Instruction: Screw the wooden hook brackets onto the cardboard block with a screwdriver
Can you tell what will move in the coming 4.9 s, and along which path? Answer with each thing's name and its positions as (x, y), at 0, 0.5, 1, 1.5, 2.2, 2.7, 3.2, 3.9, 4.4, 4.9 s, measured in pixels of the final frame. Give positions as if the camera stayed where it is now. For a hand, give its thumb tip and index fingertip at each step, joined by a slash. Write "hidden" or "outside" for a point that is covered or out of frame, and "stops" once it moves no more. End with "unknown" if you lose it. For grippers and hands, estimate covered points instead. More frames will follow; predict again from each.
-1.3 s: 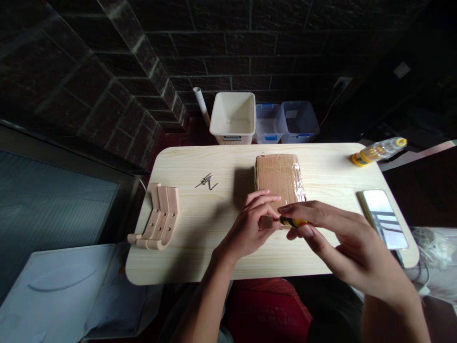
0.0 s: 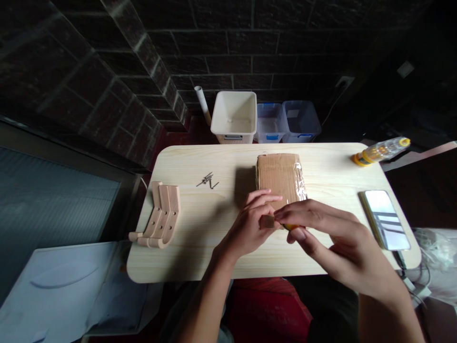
right hand: (292, 241)/(275, 224) (297, 241)/(280, 223) (300, 247)/(288, 233) (299, 238)/(287, 223) (301, 240)/(289, 224) (298, 240)/(290, 222) (298, 240)/(288, 222) (293, 245)/(281, 226) (295, 243)/(286, 228) (295, 239)/(275, 224)

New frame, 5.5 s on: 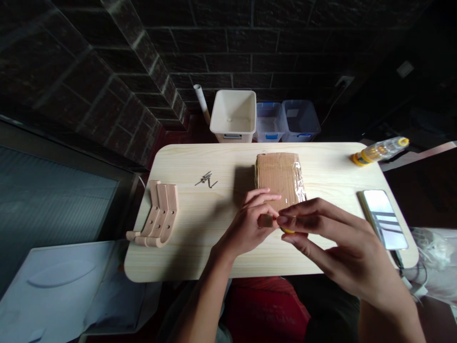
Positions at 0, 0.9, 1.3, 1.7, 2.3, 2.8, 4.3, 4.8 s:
right hand: (292, 243)/(282, 230) (292, 244)/(279, 225) (295, 240)/(283, 226) (289, 245)/(285, 233) (295, 239)/(269, 220) (309, 232)/(276, 223) (295, 221)/(284, 221) (290, 232)/(277, 211)

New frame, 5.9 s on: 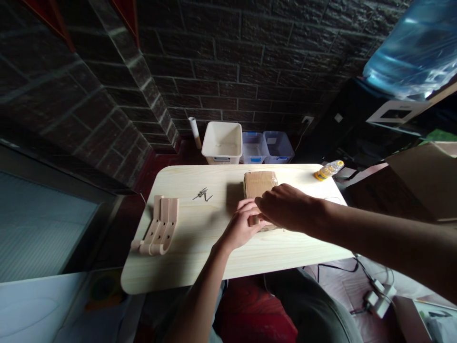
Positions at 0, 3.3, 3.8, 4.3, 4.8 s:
right hand: (265, 213)/(267, 209) (266, 216)/(257, 207) (266, 213)/(267, 211) (265, 211)/(262, 214) (272, 209)/(259, 204)

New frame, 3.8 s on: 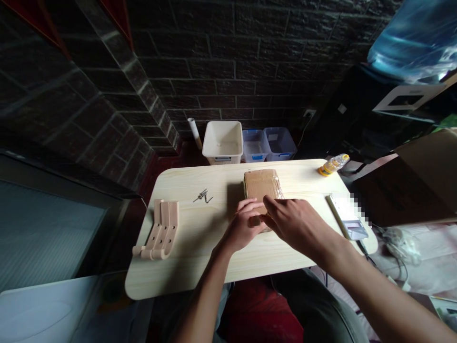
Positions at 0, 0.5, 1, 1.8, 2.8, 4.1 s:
yellow and black screwdriver: hidden hidden (275, 206) (274, 208) (271, 214) (266, 215)
right hand: (266, 216)/(268, 213) (264, 214)/(262, 217) (271, 212)/(258, 207) (279, 212)/(270, 208) (273, 224)/(265, 214) (275, 208)/(273, 213)

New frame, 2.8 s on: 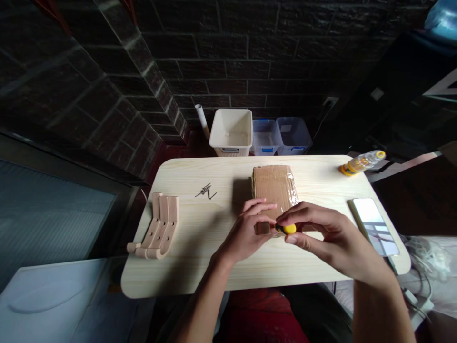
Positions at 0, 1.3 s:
right hand: (289, 242)/(280, 229) (292, 219)/(288, 224)

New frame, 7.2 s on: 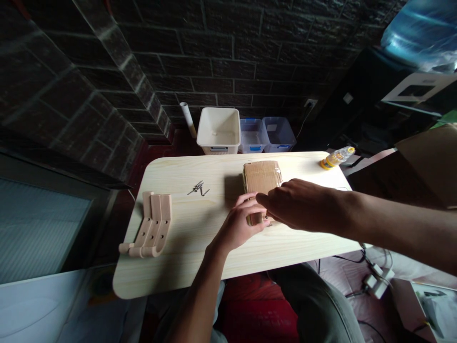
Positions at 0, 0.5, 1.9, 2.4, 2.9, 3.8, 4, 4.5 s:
yellow and black screwdriver: hidden hidden hidden (270, 212) (270, 211) (270, 210) (270, 209) (275, 203)
right hand: (277, 207)/(268, 207) (271, 207)/(264, 208) (273, 214)/(262, 203) (275, 212)/(266, 204) (271, 211)/(265, 200) (269, 209)/(265, 209) (272, 200)/(266, 205) (280, 197)/(263, 209)

